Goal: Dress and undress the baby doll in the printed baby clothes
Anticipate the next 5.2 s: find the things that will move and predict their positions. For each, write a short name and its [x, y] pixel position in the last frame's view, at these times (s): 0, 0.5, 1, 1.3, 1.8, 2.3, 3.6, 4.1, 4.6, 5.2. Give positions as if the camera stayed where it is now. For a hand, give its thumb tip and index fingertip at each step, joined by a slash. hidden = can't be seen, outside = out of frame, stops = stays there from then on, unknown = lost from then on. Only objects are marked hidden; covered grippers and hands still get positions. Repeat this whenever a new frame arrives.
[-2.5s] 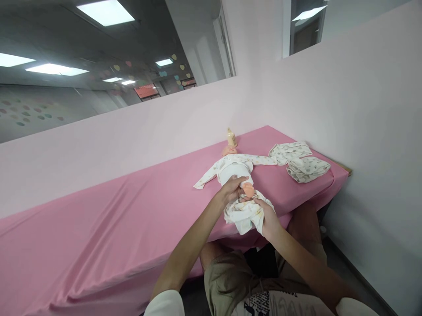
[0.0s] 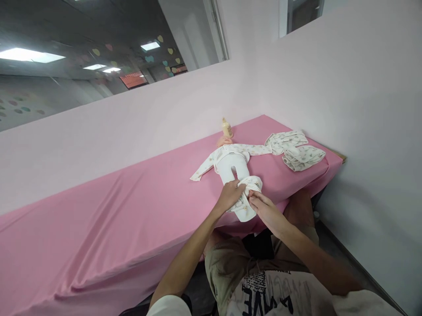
printed baby pants: [247, 199] [248, 200] [249, 199] [248, 198] [248, 197] [248, 196] [242, 195] [241, 194] [242, 197] [242, 189]
left hand: [243, 185]/[240, 192] [243, 188]/[243, 192] [247, 196]/[247, 194] [246, 197]/[247, 192] [248, 198]/[247, 188] [243, 194]/[244, 185] [219, 185]/[215, 185] [209, 161]/[214, 160] [213, 152]/[216, 151] [217, 152]/[221, 149]
right hand: [248, 197]/[245, 195] [258, 199]/[250, 195] [254, 201]/[254, 190] [254, 199]/[253, 183] [252, 199]/[248, 176] [254, 195]/[249, 179] [249, 170]/[253, 173] [235, 170]/[235, 173] [226, 184]/[232, 181] [222, 159]/[224, 162]

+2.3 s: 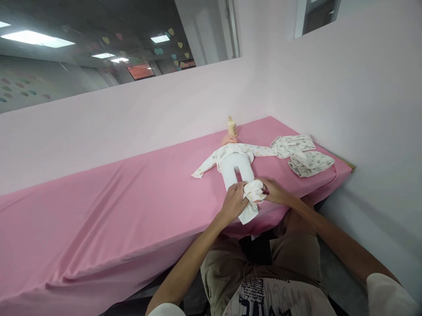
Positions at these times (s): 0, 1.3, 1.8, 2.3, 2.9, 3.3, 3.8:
printed baby pants: [251, 198] [245, 197] [244, 196] [245, 199] [244, 190] [244, 191] [247, 187]
left hand: [247, 196]/[248, 187] [222, 184]/[218, 184] [213, 159]/[218, 159] [218, 150]/[220, 149] [221, 150]/[226, 148] [221, 150]/[225, 149] unknown
right hand: [258, 198]/[253, 181] [254, 172]/[257, 176] [240, 171]/[239, 173] [229, 184]/[236, 182] [227, 159]/[228, 161] [245, 167]/[245, 171] [253, 164]/[252, 166]

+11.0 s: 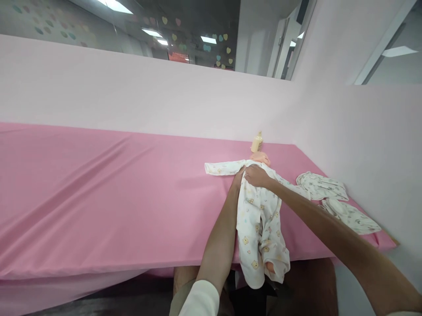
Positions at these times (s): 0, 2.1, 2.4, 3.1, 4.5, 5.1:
printed long-sleeve baby shirt: [262, 169] [262, 169] [265, 172] [266, 176] [265, 179] [271, 180]
left hand: [246, 166]/[251, 165] [248, 167]/[256, 170] [247, 173]/[245, 178] [247, 170]/[246, 172] [236, 196]/[235, 197] [248, 187]/[252, 187]
right hand: [248, 175]/[249, 180] [268, 174]/[271, 173] [277, 181]/[278, 182] [261, 179]/[259, 179] [264, 187]/[260, 188] [287, 185]/[283, 189]

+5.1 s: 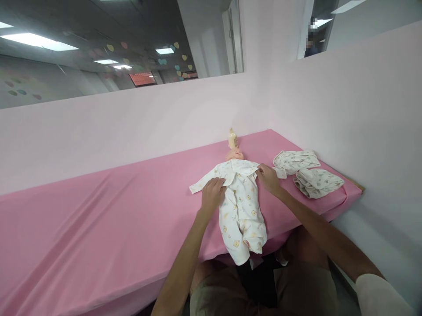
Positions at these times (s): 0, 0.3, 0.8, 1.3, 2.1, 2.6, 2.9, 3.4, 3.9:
left hand: [222, 185]/[226, 184] [231, 191]/[231, 194] [234, 184]/[234, 191] [230, 167]/[234, 166] [230, 168]/[234, 169] [231, 163]/[233, 161] [230, 162]/[233, 164] [227, 163]/[224, 168] [233, 167]/[227, 169]
right hand: [257, 171]/[256, 176] [256, 190]/[256, 195] [245, 181]/[247, 187] unknown

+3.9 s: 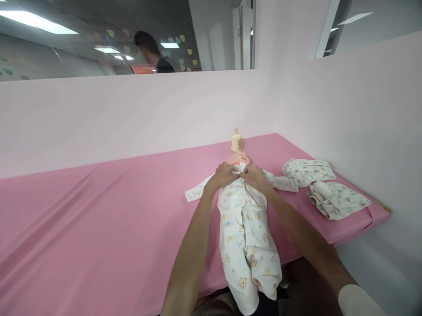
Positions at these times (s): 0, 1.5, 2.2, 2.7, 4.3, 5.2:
printed long-sleeve baby shirt: [241, 187] [239, 186] [241, 187] [242, 187] [222, 185] [219, 191]
left hand: [240, 175]/[233, 177] [235, 179]/[234, 176] [237, 181]/[240, 184] [240, 181]/[243, 183] [214, 173]/[211, 168] [206, 177]/[207, 179]
right hand: [245, 174]/[247, 177] [247, 185]/[248, 186] [246, 182]/[247, 187] [246, 182]/[248, 185] [277, 171]/[278, 175] [224, 186]/[217, 176]

